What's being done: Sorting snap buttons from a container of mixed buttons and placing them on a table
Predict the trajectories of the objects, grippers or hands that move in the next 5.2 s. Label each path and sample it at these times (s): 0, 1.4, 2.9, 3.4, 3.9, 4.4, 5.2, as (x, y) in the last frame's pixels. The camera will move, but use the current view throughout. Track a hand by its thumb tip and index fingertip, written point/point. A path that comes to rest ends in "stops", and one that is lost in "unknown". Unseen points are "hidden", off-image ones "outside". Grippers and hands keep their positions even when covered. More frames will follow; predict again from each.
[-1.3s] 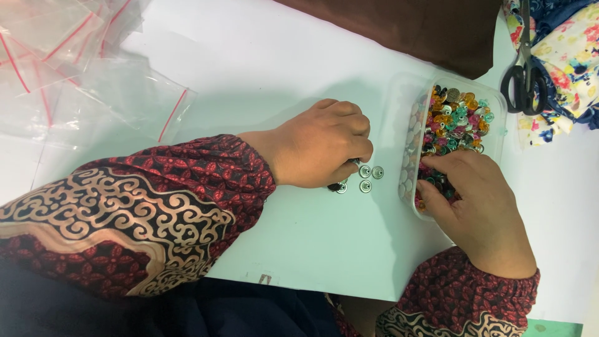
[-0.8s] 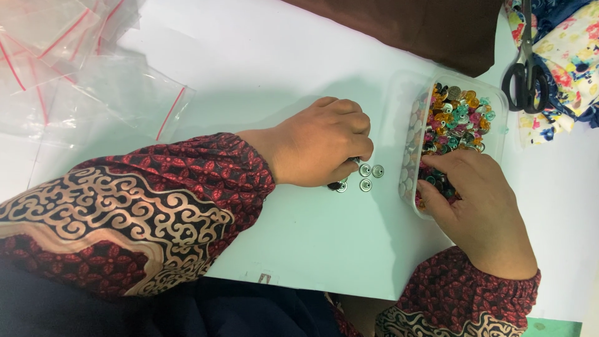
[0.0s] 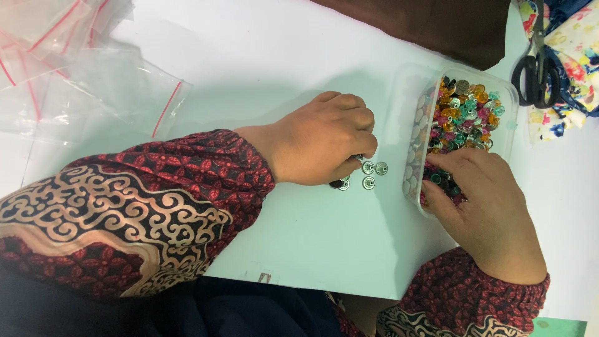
dark metal snap button: hidden hidden hidden (352, 145) (352, 145) (356, 140) (363, 134)
left hand: (357, 166)/(362, 157) (358, 162)/(360, 158) (341, 94)/(349, 94) (341, 103)/(346, 100) (345, 146)/(354, 141) (339, 157)/(333, 168) (312, 146)/(326, 164)
right hand: (428, 185)/(428, 158) (436, 183)/(426, 169) (316, 174)/(308, 167) (459, 149)/(456, 148) (458, 128)/(456, 120) (499, 121)/(497, 117) (487, 123)/(485, 117)

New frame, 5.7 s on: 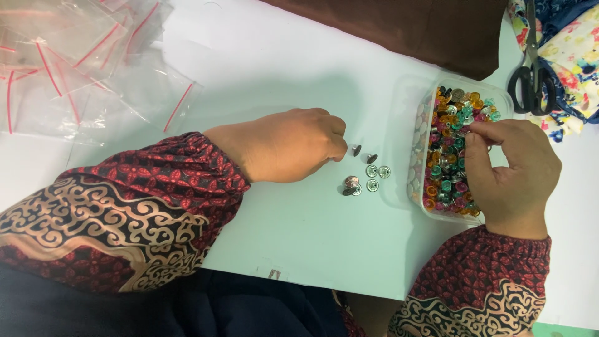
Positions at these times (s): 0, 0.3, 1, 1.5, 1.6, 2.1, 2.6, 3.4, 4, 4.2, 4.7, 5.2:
left hand: (318, 149)/(326, 162) (303, 145)/(319, 161) (312, 150)/(321, 163) (321, 152)/(322, 162) (327, 154)/(321, 162) (328, 164)/(329, 161) (329, 164)/(333, 160) (330, 166)/(333, 160) stops
right hand: (476, 131)/(471, 125) (474, 133)/(471, 126) (446, 145)/(446, 134) (439, 148)/(438, 138) (437, 149)/(434, 139) (433, 154)/(428, 141) (431, 153)/(427, 141) (430, 155)/(425, 141) (429, 159)/(427, 139) (431, 159)/(427, 139) (427, 161)/(425, 140) (429, 164)/(428, 141)

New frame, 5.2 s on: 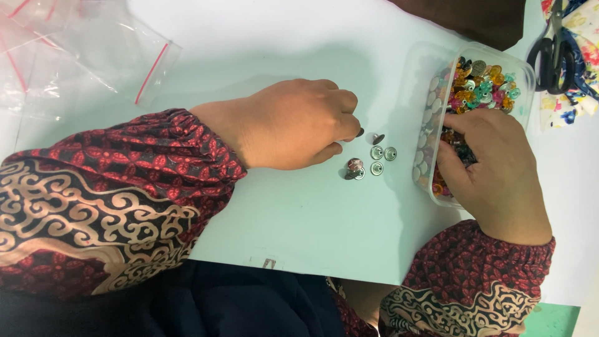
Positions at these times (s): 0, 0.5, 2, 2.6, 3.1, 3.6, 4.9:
right hand: (442, 145)/(442, 118) (441, 144)/(443, 119) (472, 131)/(465, 118) (474, 127)/(475, 113) (454, 148)/(449, 130) (465, 134)/(457, 129) (459, 146)/(449, 135)

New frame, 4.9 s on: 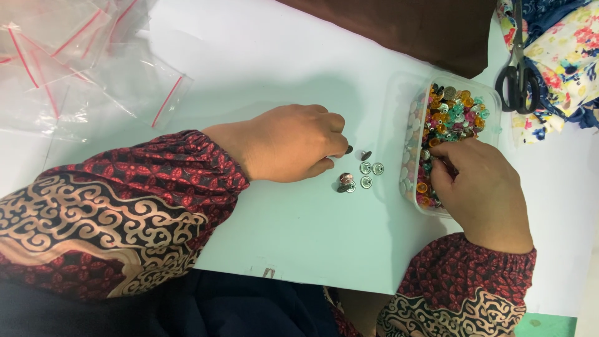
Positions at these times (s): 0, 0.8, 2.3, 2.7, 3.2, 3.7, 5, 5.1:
right hand: (439, 162)/(430, 153) (440, 161)/(433, 152) (432, 166)/(423, 161) (431, 168)/(423, 166) (434, 170)/(422, 159) (440, 157)/(435, 149) (427, 175)/(411, 170) (424, 174)/(411, 171)

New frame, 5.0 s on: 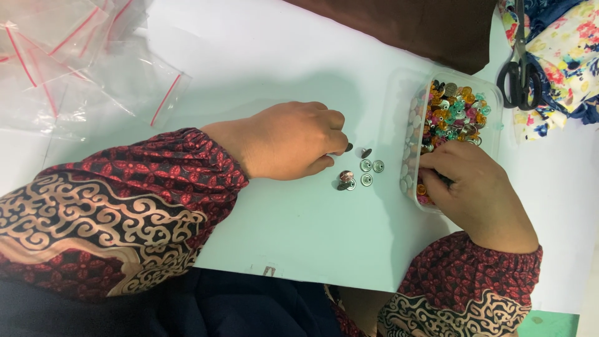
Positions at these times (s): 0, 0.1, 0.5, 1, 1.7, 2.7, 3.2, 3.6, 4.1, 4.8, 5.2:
right hand: (429, 172)/(412, 167) (426, 171)/(412, 168) (429, 169)/(410, 166) (430, 168)/(412, 162) (426, 169)/(413, 163) (424, 164)/(415, 155) (456, 140)/(453, 129) (496, 145)/(473, 120) (476, 143)/(470, 133) stops

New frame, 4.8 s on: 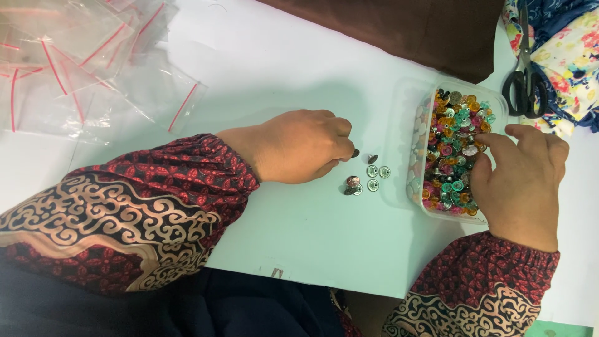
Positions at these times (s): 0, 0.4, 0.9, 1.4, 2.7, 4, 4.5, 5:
right hand: (487, 157)/(481, 136) (484, 155)/(478, 139) (479, 153)/(473, 142) (479, 157)/(470, 144) (467, 159)/(457, 150) (455, 167)/(446, 152) (444, 159)/(437, 147) (437, 160)/(433, 147)

